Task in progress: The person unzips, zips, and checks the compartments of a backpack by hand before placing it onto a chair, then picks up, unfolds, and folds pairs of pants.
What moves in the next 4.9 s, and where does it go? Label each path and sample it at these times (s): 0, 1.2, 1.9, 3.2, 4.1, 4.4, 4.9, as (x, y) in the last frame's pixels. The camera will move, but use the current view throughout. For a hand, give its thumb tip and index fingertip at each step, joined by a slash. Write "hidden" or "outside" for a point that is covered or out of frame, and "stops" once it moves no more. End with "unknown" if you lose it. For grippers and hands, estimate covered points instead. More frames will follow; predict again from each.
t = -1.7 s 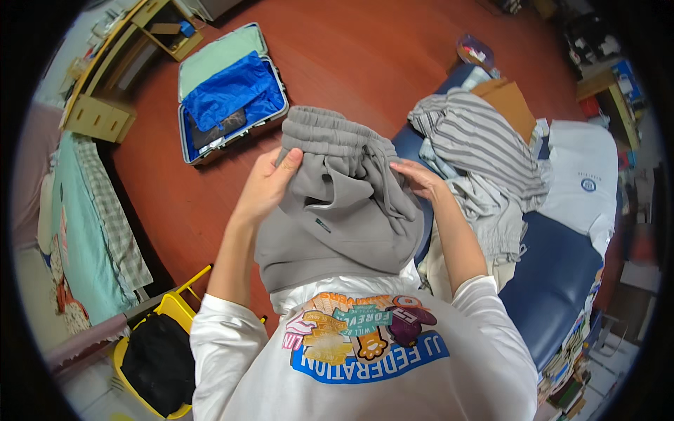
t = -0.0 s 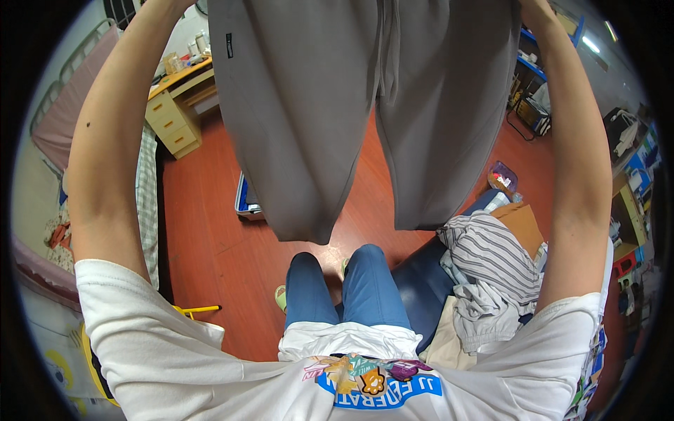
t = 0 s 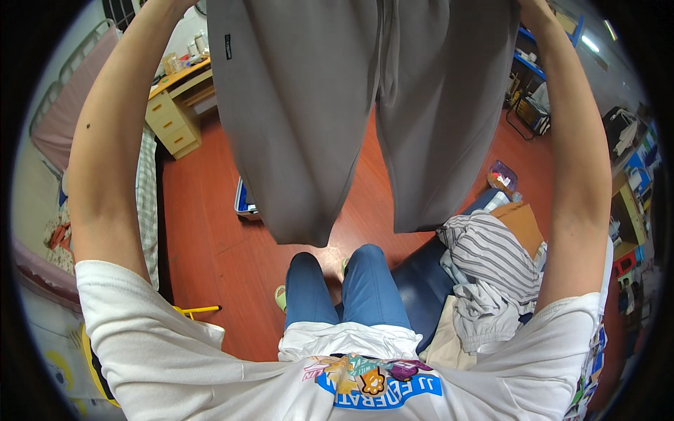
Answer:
dark gray pants: (369, 84) (378, 87) (378, 79) (387, 96) (388, 106) stops
left hand: outside outside outside (359, 125)/(345, 102) (382, 97)/(380, 73) (406, 101)/(400, 72) (401, 104)/(398, 72)

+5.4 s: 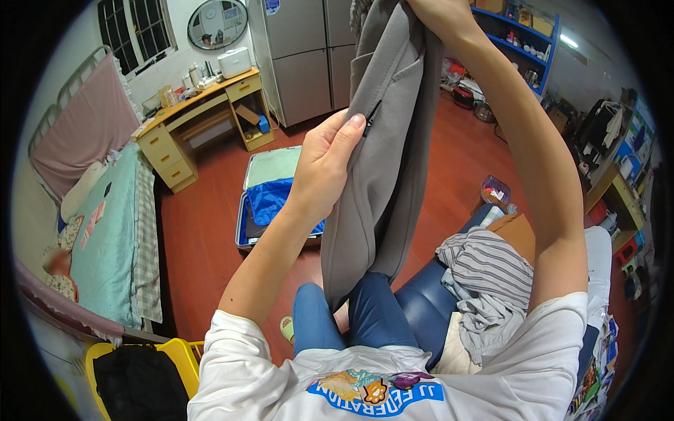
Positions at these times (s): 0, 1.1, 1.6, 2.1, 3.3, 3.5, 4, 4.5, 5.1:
dark gray pants: (385, 147) (376, 151) (354, 145) (363, 193) (381, 314) (363, 328) (372, 331) (369, 335) (365, 333)
left hand: (357, 113)/(380, 117) (319, 177)/(326, 166) (267, 102)/(271, 96) (256, 220)/(266, 190) (401, 384)/(407, 365) (396, 381)/(401, 364) (391, 386)/(397, 372) (387, 392)/(392, 381) (349, 388)/(354, 384)
right hand: outside outside outside (594, 69)/(571, 41) (382, 196)/(382, 198) (378, 259)/(380, 261) (441, 351)/(417, 362) (419, 355)/(409, 354) (403, 357)/(406, 349)

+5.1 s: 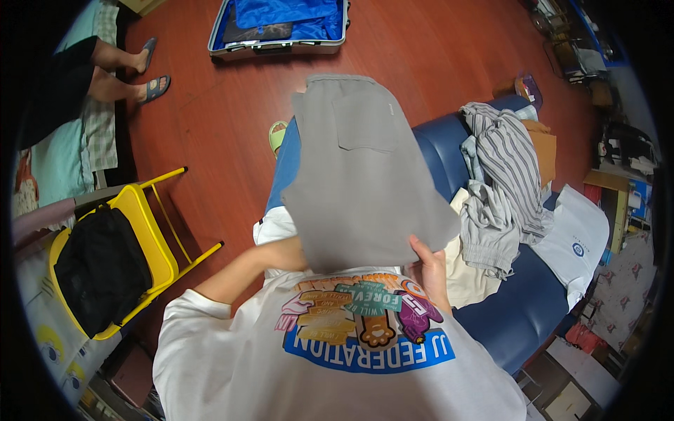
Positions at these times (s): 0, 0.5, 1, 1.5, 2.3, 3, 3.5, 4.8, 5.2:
dark gray pants: (360, 179) (381, 169) (369, 132) (345, 169) (396, 128) stops
light gray sweatpants: (489, 229) (489, 229) (489, 229) (489, 229) (489, 229) (489, 229) (489, 224) (438, 188) (432, 171)
left hand: (334, 261)/(339, 253) (323, 105)/(328, 113) (295, 156)/(282, 136) (317, 211)/(325, 214) (310, 171)/(313, 140) (309, 167)/(315, 140) (311, 168)/(316, 141) (380, 183)/(381, 187) (366, 210)/(366, 178)
right hand: (414, 236)/(415, 223) (441, 197)/(447, 172) (527, 151)/(517, 143) (419, 197)/(411, 202) (378, 170)/(400, 153) (483, 254)/(499, 250) (486, 255)/(511, 255) (409, 227)/(396, 212) (476, 212)/(460, 204)

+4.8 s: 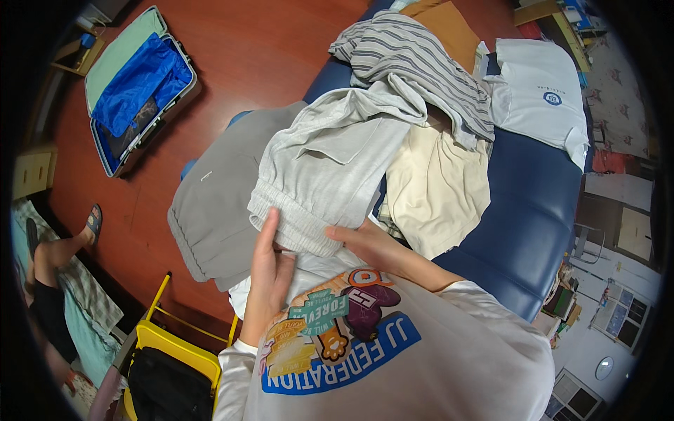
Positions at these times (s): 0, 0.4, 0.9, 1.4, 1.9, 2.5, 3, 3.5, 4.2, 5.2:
light gray sweatpants: (332, 163) (299, 162) (267, 212) (304, 224) (311, 216) (317, 212) (313, 221) (310, 222) (284, 141) (301, 172)
gray and white striped garment: (416, 65) (416, 65) (416, 65) (416, 65) (416, 65) (380, 93) (423, 71) (383, 47) stops
left hand: (270, 209)/(285, 200) (256, 260)/(238, 230) (147, 318)/(127, 308) (128, 328)/(116, 321) (154, 307)/(145, 292) (173, 301)/(173, 290) (161, 319)/(167, 294) (139, 303)/(144, 288) (151, 329)/(139, 306) (186, 297)/(180, 284)
right hand: (328, 226)/(315, 213) (403, 145)/(382, 147) (433, 121)/(424, 118) (524, 154)/(514, 145) (467, 125)/(477, 106) (485, 85)/(480, 90) (535, 85)/(534, 85) (482, 163)/(463, 168) (521, 81)/(513, 77) (471, 126)/(469, 126)

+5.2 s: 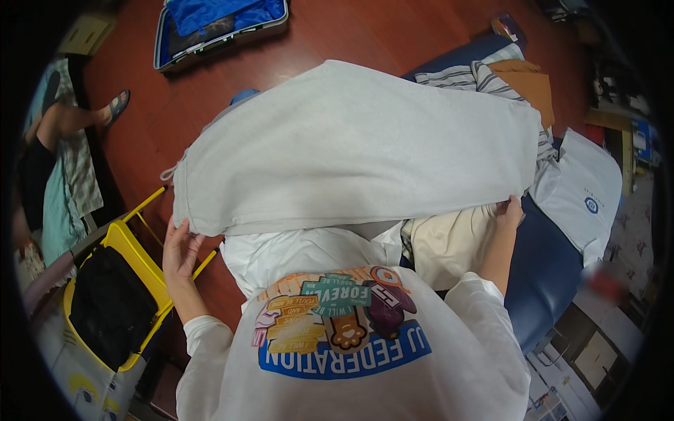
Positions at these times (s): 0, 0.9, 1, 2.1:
left hand: (180, 217)/(180, 201) (164, 214)/(159, 193) (156, 214)/(150, 192) (377, 236)/(375, 229)
right hand: (513, 192)/(511, 192) (543, 176)/(535, 171) (547, 175)/(539, 169) (563, 179)/(556, 171)

